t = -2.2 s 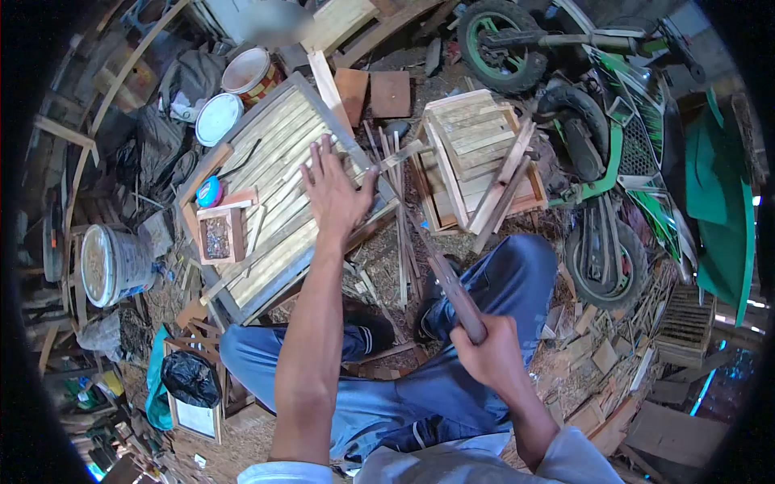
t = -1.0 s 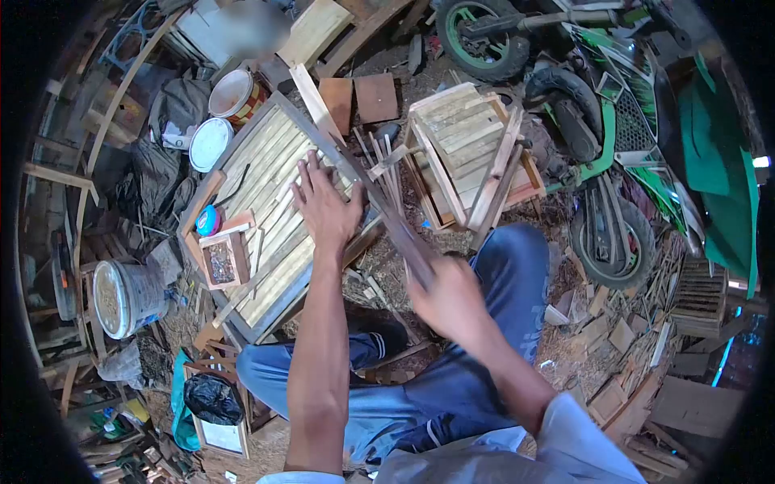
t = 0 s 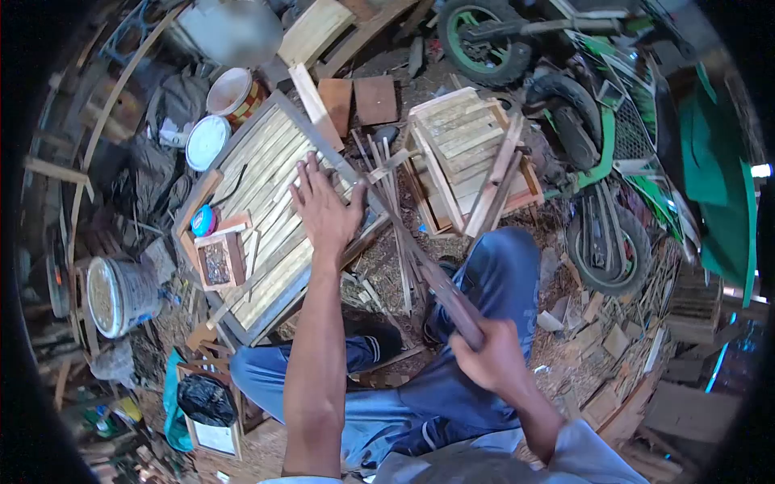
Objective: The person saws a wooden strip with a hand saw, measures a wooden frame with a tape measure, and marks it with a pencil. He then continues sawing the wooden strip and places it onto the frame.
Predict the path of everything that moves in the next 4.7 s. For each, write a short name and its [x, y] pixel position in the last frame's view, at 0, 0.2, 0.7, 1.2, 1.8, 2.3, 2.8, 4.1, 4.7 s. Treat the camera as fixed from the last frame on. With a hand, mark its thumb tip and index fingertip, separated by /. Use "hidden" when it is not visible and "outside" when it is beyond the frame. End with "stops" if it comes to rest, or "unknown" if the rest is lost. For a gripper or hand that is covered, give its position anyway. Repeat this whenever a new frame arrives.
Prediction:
hand saw with brown handle: [424, 264] [360, 185] [346, 167] [352, 172] [375, 206] [374, 206] [374, 185] [366, 172] [379, 205]
long thin wooden strip: [294, 242] [293, 243] [291, 241] [291, 242] [278, 245] [276, 264] [275, 257] [289, 237] [288, 236]
left hand: [356, 185]/[314, 159] [353, 184]/[312, 157] [356, 182]/[315, 160] [357, 185]/[314, 156] [354, 189]/[319, 158] [367, 213]/[347, 204] [357, 190]/[341, 186] [324, 153]/[307, 141] [326, 152]/[306, 141]
right hand: [442, 324]/[449, 310] [397, 250]/[412, 252] [379, 235]/[394, 237] [379, 230]/[394, 238] [387, 261]/[400, 273] [389, 254]/[406, 260] [392, 232]/[407, 235] [388, 224]/[404, 239] [405, 264]/[432, 268]

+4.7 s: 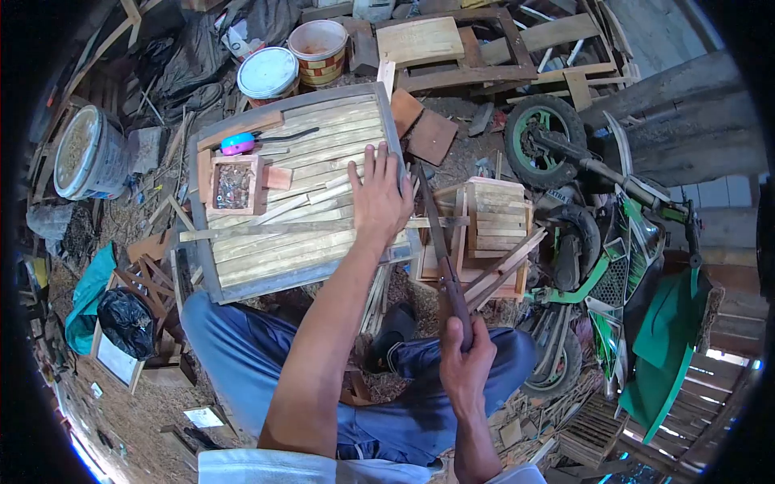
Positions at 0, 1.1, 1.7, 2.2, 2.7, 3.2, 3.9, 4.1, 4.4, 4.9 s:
hand saw with brown handle: [442, 260] [448, 256] [458, 265] [451, 245] [448, 219] [462, 256] [458, 264] [455, 267] [455, 260] [446, 239]
right hand: [446, 319]/[455, 328] [469, 320]/[464, 328] [482, 332]/[476, 346] [478, 285]/[473, 300] [471, 273]/[454, 291] [487, 322]/[482, 340] [486, 336]/[481, 352] [481, 336]/[479, 352] [482, 329]/[478, 346] [454, 286]/[449, 292]

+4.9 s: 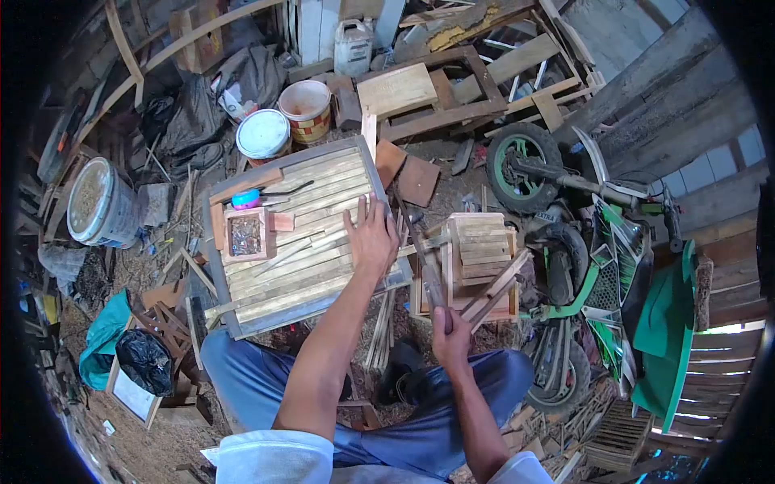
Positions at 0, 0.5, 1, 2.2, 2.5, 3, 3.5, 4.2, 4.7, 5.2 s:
hand saw with brown handle: [427, 269] [430, 264] [432, 272] [432, 244] [440, 285] [440, 280] [437, 280] [418, 263] [440, 292] [415, 273]
long thin wooden strip: [325, 276] [331, 260] [328, 260] [343, 248] [347, 245] [341, 248] stops
right hand: [438, 308]/[436, 315] [433, 304]/[433, 317] [446, 308]/[435, 323] [443, 268]/[444, 295] [467, 325]/[471, 346] [460, 319]/[464, 340] [449, 318]/[453, 335] [420, 297]/[417, 315] [457, 341]/[460, 363] [420, 318]/[423, 331]

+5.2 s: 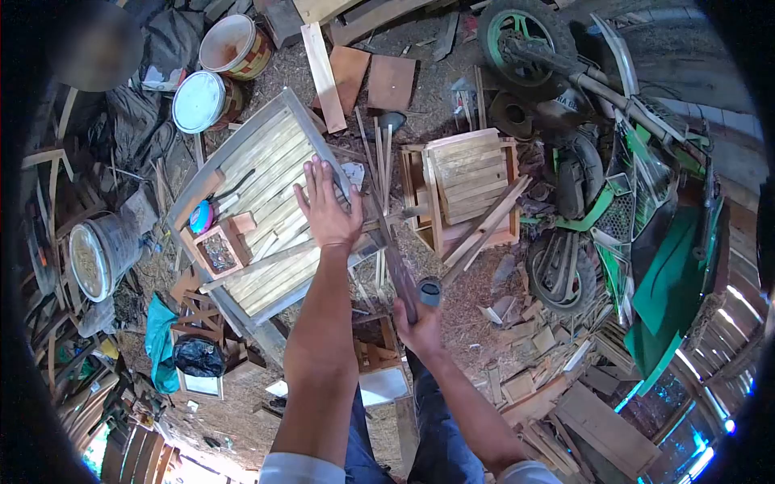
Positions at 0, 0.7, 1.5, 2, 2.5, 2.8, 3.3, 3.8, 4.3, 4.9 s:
hand saw with brown handle: [387, 242] [417, 299] [409, 289] [392, 226] [391, 238] [404, 242] [410, 287] [391, 204] [405, 275] [419, 298]
right hand: [396, 298]/[402, 306] [432, 359]/[434, 362] [427, 356]/[435, 381] [399, 270]/[401, 289] [393, 270]/[398, 279] [425, 299]/[418, 320] [426, 342]/[429, 356] [415, 257]/[407, 283] [422, 329]/[427, 341] [438, 360]/[446, 385]

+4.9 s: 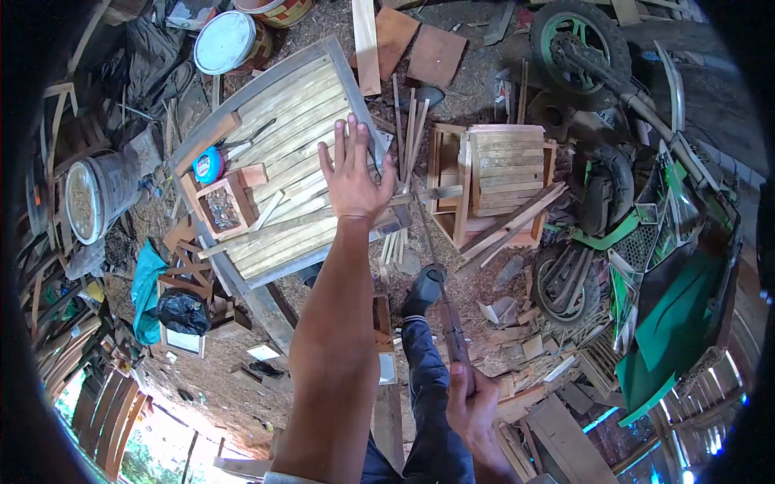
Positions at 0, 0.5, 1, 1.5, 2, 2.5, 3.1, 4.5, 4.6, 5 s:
hand saw with brown handle: [442, 293] [431, 263] [430, 190] [447, 276] [434, 243] [427, 229] [430, 260] [443, 250] [447, 265] [441, 228]
right hand: [453, 365]/[453, 391] [441, 326]/[443, 352] [449, 242]/[436, 275] [467, 342]/[459, 369] [440, 294]/[435, 312] [439, 280]/[437, 310] [454, 317]/[445, 349] [478, 277]/[474, 318] [484, 300]/[481, 342] [464, 267]/[453, 306]

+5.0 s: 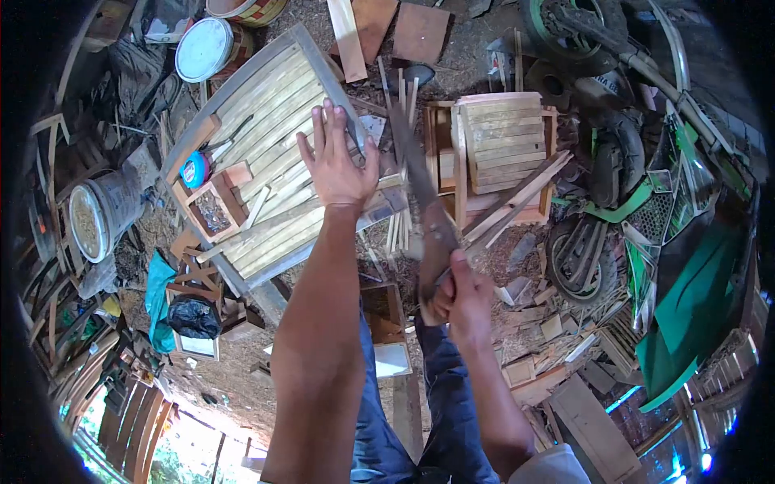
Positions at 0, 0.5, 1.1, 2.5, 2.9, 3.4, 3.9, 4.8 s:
hand saw with brown handle: [429, 208] [514, 155] [523, 148] stops
long thin wooden strip: [300, 209] [299, 213] [295, 222] [283, 251] [292, 235] [288, 231] [299, 230] [299, 230]
blue and pink tape measure: [195, 169] [195, 169] [195, 169] [195, 169] [195, 169] [195, 169] [199, 165] [358, 293]
left hand: [365, 140]/[339, 108] [365, 143]/[338, 115] [378, 209]/[373, 196] [405, 241]/[397, 219] [364, 236]/[369, 215] [192, 205]/[186, 197] [205, 170]/[194, 166] [359, 310]/[364, 284]
right hand: [458, 249]/[450, 293] [496, 223]/[506, 217] [463, 215]/[479, 191] [444, 256]/[443, 229] [408, 216]/[412, 203] [356, 198]/[364, 183] [191, 172]/[206, 156] [379, 296]/[378, 278]

